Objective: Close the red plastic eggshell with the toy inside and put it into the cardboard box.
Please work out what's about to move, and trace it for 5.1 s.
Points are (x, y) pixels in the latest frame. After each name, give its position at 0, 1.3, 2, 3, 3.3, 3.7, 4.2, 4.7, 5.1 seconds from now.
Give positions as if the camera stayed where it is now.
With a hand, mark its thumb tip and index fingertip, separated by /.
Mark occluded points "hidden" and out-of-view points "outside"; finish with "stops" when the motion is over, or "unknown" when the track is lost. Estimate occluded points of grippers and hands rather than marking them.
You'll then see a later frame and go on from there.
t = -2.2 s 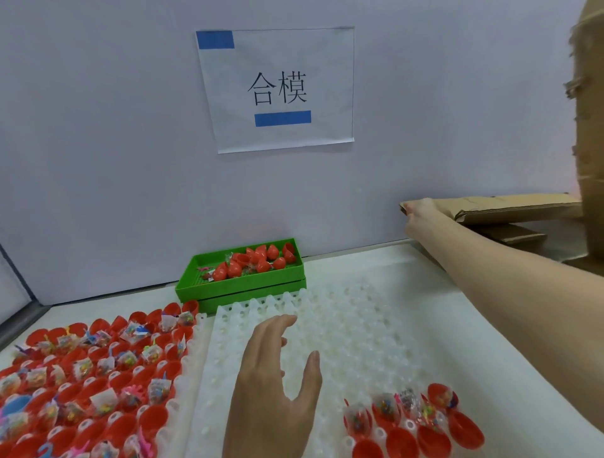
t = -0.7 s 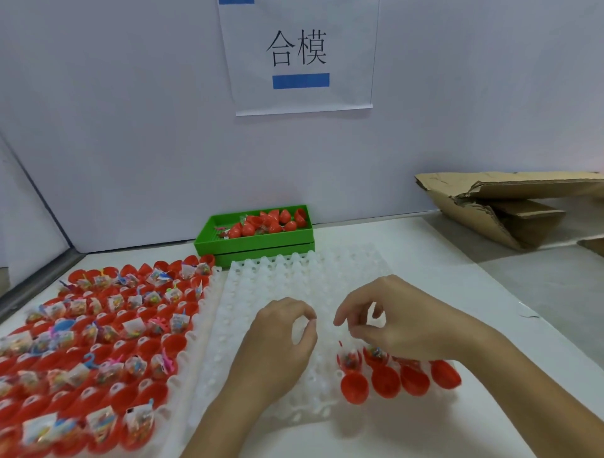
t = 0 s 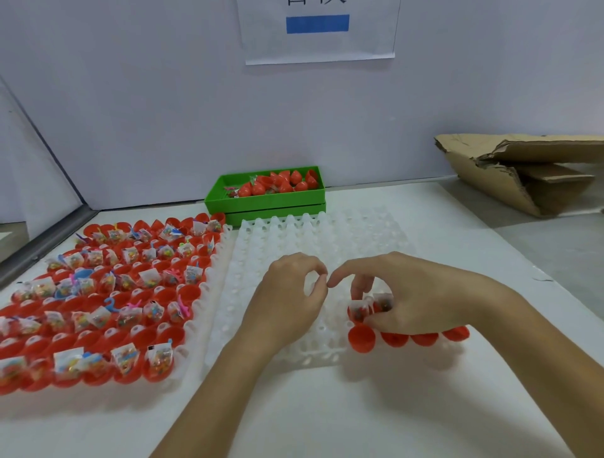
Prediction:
red plastic eggshell with toy inside: (361, 325) (342, 266) (343, 265) (342, 270) (344, 272) (345, 272) (344, 274) (342, 272) (332, 253)
left hand: (323, 273)/(330, 273) (344, 268)/(338, 258) (342, 265)/(336, 253) (347, 269)/(340, 257) (345, 274)/(342, 258) (344, 274)/(341, 259) (345, 273)/(342, 260) (342, 273)/(342, 258) (335, 257)/(318, 244)
right hand: (358, 316)/(320, 283) (333, 252)/(332, 233) (342, 249)/(328, 248) (339, 265)/(333, 264) (336, 258)/(330, 251) (344, 261)/(329, 260) (339, 262)/(330, 256) (337, 258)/(332, 263) (343, 243)/(335, 220)

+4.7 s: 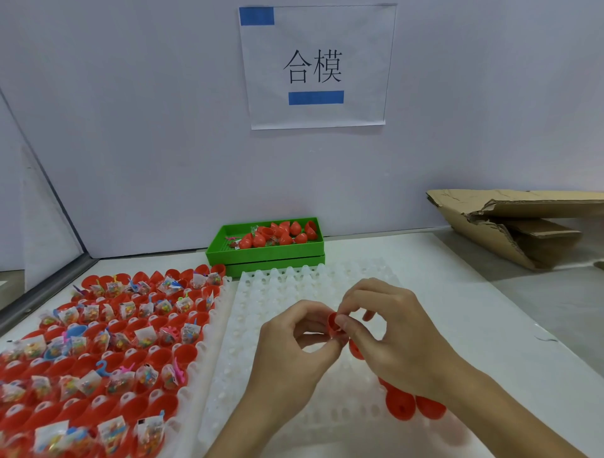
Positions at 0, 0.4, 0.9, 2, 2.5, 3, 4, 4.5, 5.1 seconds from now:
red plastic eggshell with toy inside: (343, 332) (333, 313) (332, 308) (335, 304) (337, 309) (339, 306) (332, 311) stops
left hand: (344, 336)/(343, 320) (336, 319)/(319, 306) (341, 321)/(325, 307) (318, 305)/(332, 306) (324, 312)/(333, 305) (334, 315)/(341, 307) (333, 318)/(332, 298) (333, 316)/(332, 306) (332, 322)/(333, 291)
right hand: (338, 319)/(333, 325) (343, 304)/(335, 281) (336, 321)/(337, 293) (341, 316)/(339, 287) (336, 325)/(339, 294) (333, 320)/(337, 294) (334, 328)/(339, 303) (333, 328)/(338, 303) (336, 318)/(337, 299)

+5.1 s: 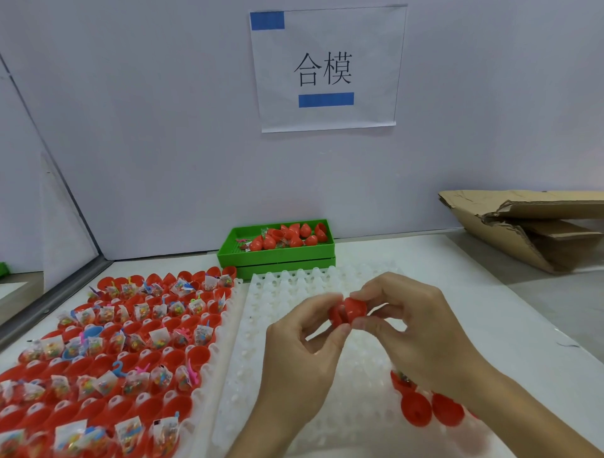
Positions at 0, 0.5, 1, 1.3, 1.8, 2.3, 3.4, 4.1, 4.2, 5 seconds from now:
red plastic eggshell with toy inside: (348, 313) (344, 313) (337, 315) (338, 316) (339, 317) (341, 324) (345, 314) (344, 313) (345, 313) (338, 307)
left hand: (345, 325)/(346, 294) (354, 324)/(350, 298) (350, 326)/(345, 298) (352, 329)/(346, 300) (344, 328)/(344, 299) (338, 335)/(351, 307) (350, 334)/(346, 305) (351, 326)/(358, 299) (350, 326)/(357, 297) (351, 313)/(346, 289)
right hand: (349, 321)/(350, 302) (348, 321)/(353, 307) (348, 315)/(342, 310) (348, 314)/(343, 310) (347, 314)/(345, 314) (349, 324)/(344, 325) (322, 321)/(327, 317) (342, 312)/(324, 314) (337, 311)/(324, 308) (349, 305)/(340, 293)

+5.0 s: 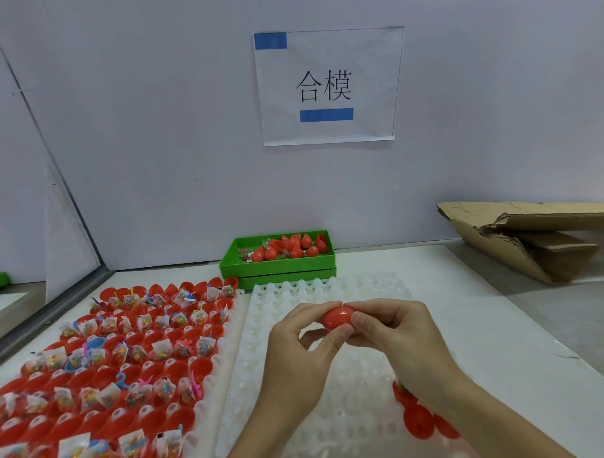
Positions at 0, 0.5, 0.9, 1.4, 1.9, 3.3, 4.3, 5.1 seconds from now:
red plastic eggshell with toy inside: (340, 318) (340, 320) (339, 322) (338, 326) (339, 324) (344, 319) (355, 308) (338, 318)
left hand: (353, 325)/(348, 301) (342, 327)/(341, 302) (342, 330)/(344, 306) (344, 335)/(346, 311) (345, 332)/(346, 310) (349, 335)/(342, 293) (342, 308)/(338, 296) (352, 325)/(343, 307)
right hand: (351, 316)/(341, 304) (349, 316)/(346, 309) (345, 320)/(342, 312) (346, 324)/(342, 323) (346, 324)/(343, 322) (326, 324)/(323, 307) (336, 328)/(343, 285) (350, 314)/(342, 301)

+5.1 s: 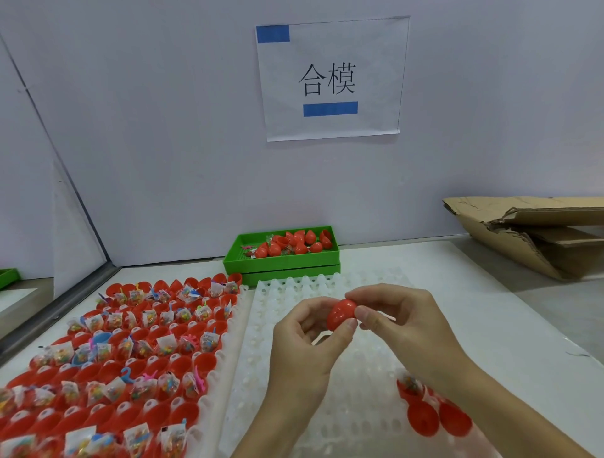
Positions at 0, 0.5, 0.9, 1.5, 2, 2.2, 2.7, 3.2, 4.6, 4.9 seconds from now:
left hand: (355, 321)/(347, 303) (357, 318)/(354, 306) (363, 324)/(373, 318) (365, 331)/(366, 309) (358, 330)/(376, 310) (353, 329)/(362, 303) (356, 324)/(370, 311) (360, 319)/(369, 305) (355, 321)/(356, 318) (357, 330)/(352, 315)
right hand: (354, 310)/(346, 297) (356, 307)/(347, 301) (356, 316)/(354, 318) (357, 314)/(348, 306) (354, 316)/(348, 313) (356, 313)/(349, 316) (354, 308)/(347, 311) (362, 304)/(346, 313) (344, 308)/(328, 310) (333, 323)/(327, 326)

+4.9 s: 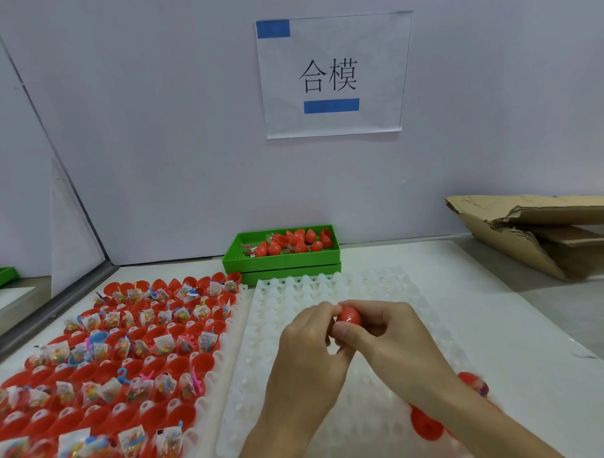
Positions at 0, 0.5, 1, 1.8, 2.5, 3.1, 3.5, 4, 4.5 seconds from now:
red plastic eggshell with toy inside: (347, 317) (346, 315) (360, 309) (350, 304) (351, 314) (351, 318) (347, 310) (351, 307) (336, 307)
left hand: (358, 331)/(353, 315) (351, 327)/(346, 294) (372, 328)/(360, 291) (348, 306)/(342, 293) (357, 321)/(360, 301) (343, 316)/(350, 297) (354, 321)/(351, 295) (364, 327)/(340, 281) (349, 322)/(343, 285)
right hand: (334, 324)/(327, 327) (346, 307)/(320, 309) (371, 285)/(329, 312) (362, 299)/(349, 286) (356, 311)/(352, 303) (351, 321)/(350, 312) (354, 311)/(347, 285) (352, 323)/(344, 278) (351, 319)/(346, 271)

